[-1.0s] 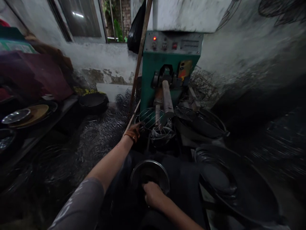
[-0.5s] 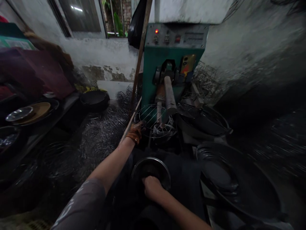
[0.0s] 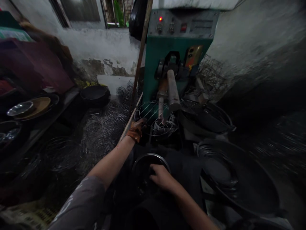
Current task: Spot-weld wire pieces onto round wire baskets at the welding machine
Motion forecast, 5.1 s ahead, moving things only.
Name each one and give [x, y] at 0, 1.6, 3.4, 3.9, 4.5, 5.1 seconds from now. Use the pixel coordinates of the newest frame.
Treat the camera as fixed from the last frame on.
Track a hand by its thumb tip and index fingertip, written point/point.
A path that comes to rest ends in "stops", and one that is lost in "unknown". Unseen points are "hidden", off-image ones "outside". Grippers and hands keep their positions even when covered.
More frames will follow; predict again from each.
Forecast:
right hand: [152, 178]/[147, 175] [159, 127]/[160, 130] [149, 186]/[143, 183] [143, 179]/[138, 180] [156, 145]/[156, 145] [158, 132]/[160, 135]

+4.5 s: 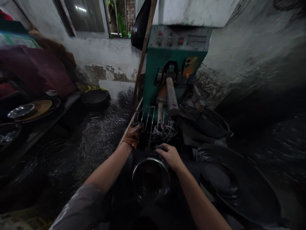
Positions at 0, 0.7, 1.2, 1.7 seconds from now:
right hand: [155, 149]/[155, 150] [157, 136]/[159, 139] [158, 136]/[160, 138] [160, 133]/[160, 134]

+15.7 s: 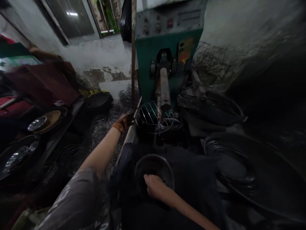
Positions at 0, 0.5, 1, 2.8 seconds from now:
right hand: [150, 189]/[144, 184] [152, 185]/[147, 181] [157, 138]/[159, 140] [163, 126]/[164, 129]

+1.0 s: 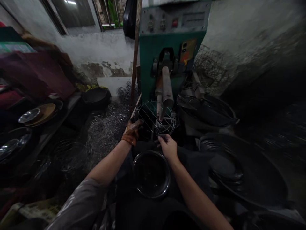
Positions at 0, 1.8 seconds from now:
round wire basket: [154, 118] [156, 111]
left hand: [143, 120]/[138, 117] [148, 110]/[143, 110]
right hand: [157, 134]/[158, 137] [162, 123]/[162, 126]

